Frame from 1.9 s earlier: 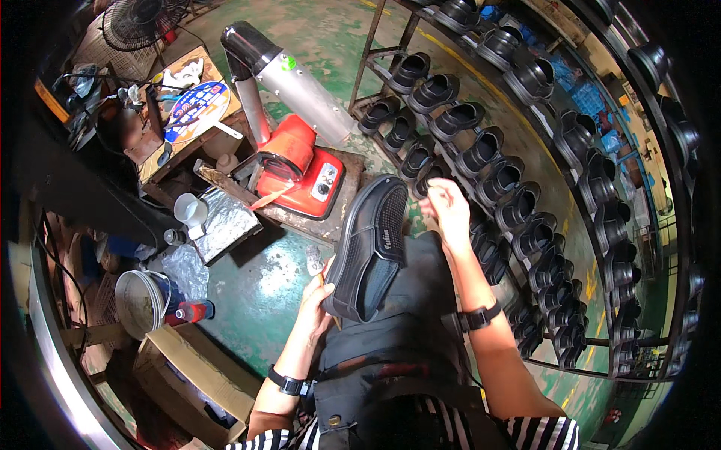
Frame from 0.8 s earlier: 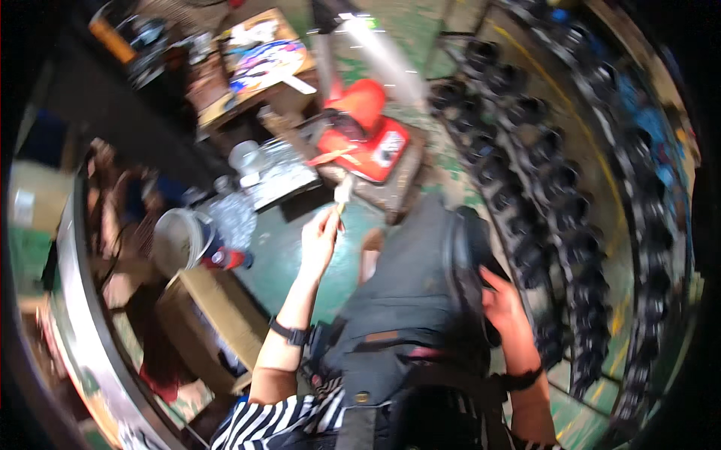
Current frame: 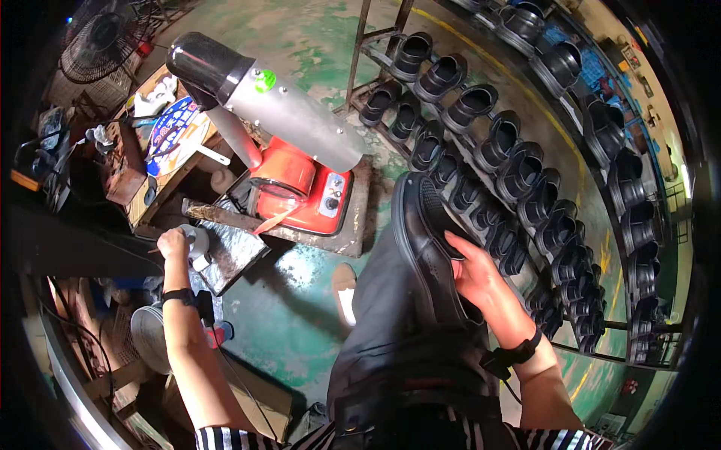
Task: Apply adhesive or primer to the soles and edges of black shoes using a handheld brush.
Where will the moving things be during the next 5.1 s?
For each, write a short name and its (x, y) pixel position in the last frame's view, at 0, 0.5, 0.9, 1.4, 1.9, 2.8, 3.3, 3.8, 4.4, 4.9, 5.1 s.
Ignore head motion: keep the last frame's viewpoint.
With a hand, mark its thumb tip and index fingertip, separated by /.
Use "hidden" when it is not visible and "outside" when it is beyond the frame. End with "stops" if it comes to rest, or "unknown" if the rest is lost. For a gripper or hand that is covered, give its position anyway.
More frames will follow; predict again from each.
black slip-on shoe: (435, 250) (427, 294) (437, 308) (438, 308) (438, 311) (439, 311) (437, 310) (440, 309) (440, 302) (428, 256) (437, 269)
wooden-handled brush with white tip: (171, 244) (215, 291) (374, 278) (383, 320) (375, 297) (372, 296) (374, 301) (374, 315) (377, 295) (341, 301) (367, 290)
left hand: (184, 237)/(180, 238) (219, 287)/(219, 274) (369, 289)/(373, 277) (382, 319)/(389, 307) (369, 312)/(374, 301) (369, 315)/(373, 300) (369, 313)/(374, 301) (369, 315)/(377, 299) (372, 305)/(377, 290) (342, 311)/(338, 297) (364, 303)/(362, 288)
right hand: (449, 237)/(430, 246) (442, 293)/(430, 297) (446, 308)/(436, 306) (446, 307)/(436, 306) (445, 311)/(436, 309) (445, 311)/(435, 309) (442, 311)/(433, 307) (442, 310)/(434, 306) (447, 297)/(439, 294) (434, 235)/(419, 241) (442, 253)/(425, 260)

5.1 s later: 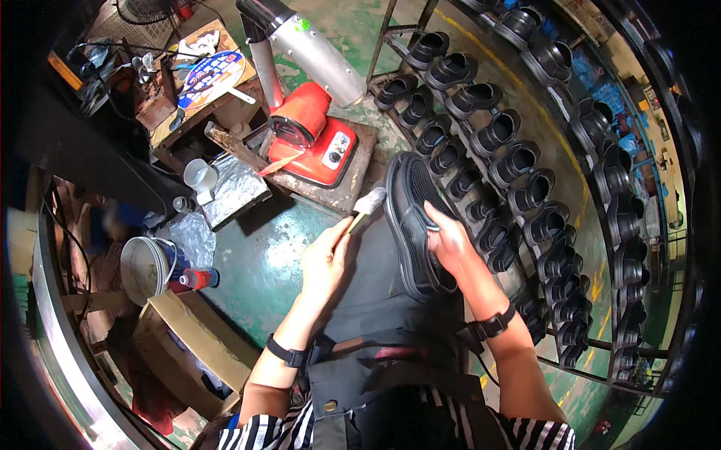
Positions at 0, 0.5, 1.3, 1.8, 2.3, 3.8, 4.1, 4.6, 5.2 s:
black slip-on shoe: (420, 223) (422, 256) (421, 256) (420, 256) (420, 256) (419, 256) (419, 256) (421, 256) (428, 256)
wooden-handled brush with white tip: (351, 226) (372, 229) (372, 224) (371, 229) (370, 234) (378, 218) (378, 219) (374, 240) (388, 220)
left hand: (347, 239)/(347, 223) (365, 240)/(375, 225) (360, 241)/(373, 222) (359, 246)/(373, 226) (361, 246)/(376, 224) (360, 250)/(375, 225) (360, 251)/(373, 228) (368, 251)/(383, 229) (376, 242)/(390, 216)
right hand: (426, 207)/(411, 213) (427, 252)/(419, 253) (427, 252)/(421, 251) (425, 253)/(421, 250) (423, 255)/(421, 249) (421, 256)/(421, 247) (422, 255)/(422, 245) (425, 253)/(421, 250) (441, 246)/(428, 243)

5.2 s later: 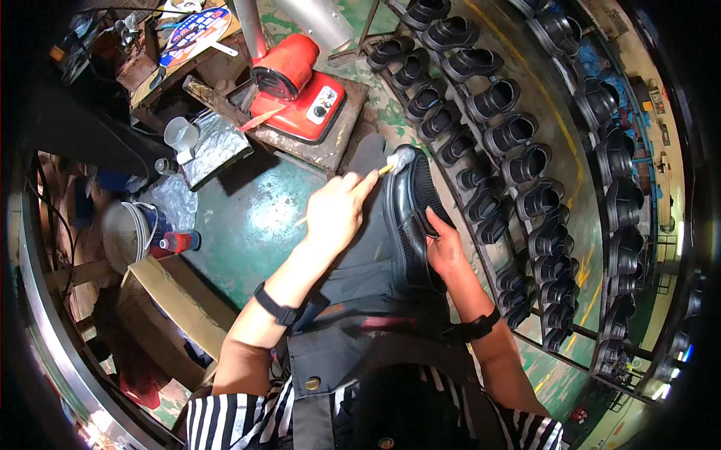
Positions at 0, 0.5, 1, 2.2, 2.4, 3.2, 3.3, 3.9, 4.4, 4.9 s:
black slip-on shoe: (415, 219) (417, 220) (412, 221) (414, 216) (414, 217) (414, 218) (412, 218) (412, 218) (412, 218) (413, 191)
wooden-handled brush with white tip: (373, 177) (370, 191) (356, 197) (375, 172) (373, 171) (373, 165) (369, 174) (377, 163) (368, 178) (331, 168)
left hand: (358, 200)/(375, 172) (354, 211)/(369, 187) (339, 215)/(354, 194) (360, 193)/(375, 173) (359, 189)/(374, 167) (349, 198)/(369, 172) (350, 198)/(372, 171) (358, 187)/(376, 166) (353, 197)/(370, 176) (325, 179)/(327, 163)
right hand: (428, 209)/(415, 205) (431, 207)/(414, 207) (423, 254)/(410, 236) (392, 179)/(389, 157) (391, 180)/(389, 157) (394, 174)/(393, 160) (394, 175)/(392, 163) (392, 178)/(392, 160) (389, 179)/(385, 168) (382, 147)/(382, 125)

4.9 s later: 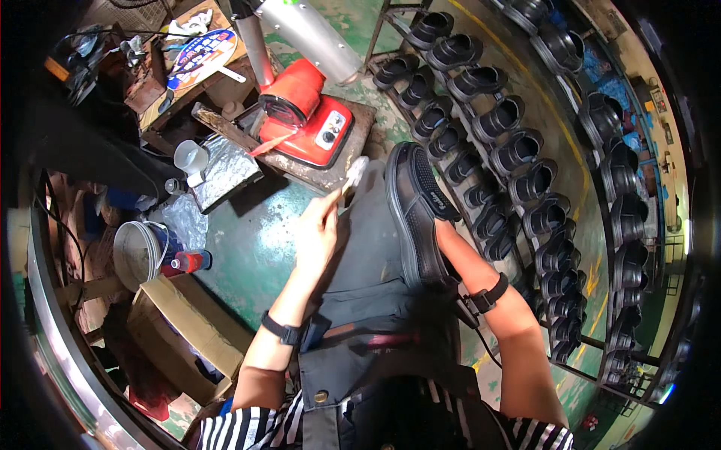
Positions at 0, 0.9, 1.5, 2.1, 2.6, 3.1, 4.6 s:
black slip-on shoe: (421, 216) (410, 253) (418, 261) (426, 276) (421, 274) (417, 271) (414, 268)
wooden-handled brush with white tip: (341, 196) (357, 207) (361, 219) (358, 221) (372, 229) (369, 224) (370, 222)
left hand: (335, 207)/(337, 191) (376, 226)/(368, 211) (386, 240)/(372, 221) (381, 241)/(369, 218) (378, 244)/(375, 235) (374, 241)/(370, 235) (371, 239)/(366, 235)
right hand: (391, 174)/(390, 151) (387, 242)/(380, 215) (392, 254)/(389, 220) (402, 266)/(396, 229) (398, 263)/(395, 238) (394, 260)/(391, 234) (394, 262)/(390, 233)

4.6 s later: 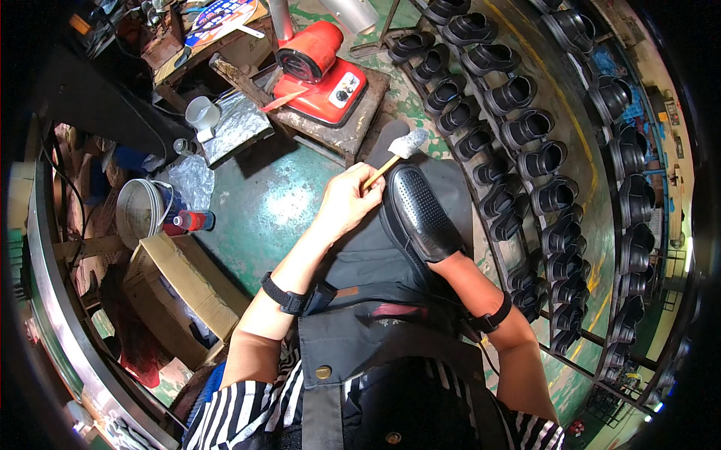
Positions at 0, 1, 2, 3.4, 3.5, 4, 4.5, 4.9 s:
black slip-on shoe: (421, 223) (421, 222) (451, 220) (441, 230) (445, 227) (438, 155) (431, 142) (434, 182)
wooden-handled brush with white tip: (380, 172) (376, 173) (367, 172) (386, 165) (392, 163) (355, 183) (345, 169) (377, 120)
left hand: (379, 189)/(375, 186) (379, 190)/(375, 186) (374, 181)/(365, 185) (383, 171)/(382, 166) (387, 170)/(387, 169) (362, 195)/(358, 201) (356, 177)/(360, 184) (399, 132)/(391, 131)
right hand: (401, 215)/(399, 184) (403, 215)/(399, 185) (432, 189)/(431, 164) (434, 193)/(427, 177) (456, 184)/(425, 175) (425, 121)/(425, 107) (416, 128)/(415, 111) (416, 161)/(408, 140)

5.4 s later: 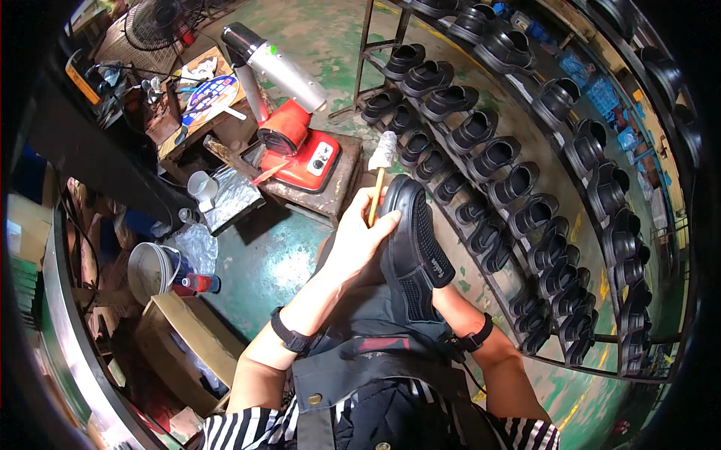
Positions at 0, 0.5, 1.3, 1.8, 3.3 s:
black slip-on shoe: (415, 250) (429, 258) (436, 231) (398, 231) (388, 220)
wooden-handled brush with white tip: (376, 193) (395, 206) (399, 244) (341, 249) (347, 233)
left hand: (399, 215)/(387, 199) (408, 229)/(404, 205) (409, 254)/(415, 241) (350, 264)/(361, 245) (326, 208)/(368, 214)
right hand: (395, 238)/(393, 217) (401, 257)/(395, 238) (439, 212)/(415, 206) (480, 222)/(475, 204) (445, 187)/(438, 180)

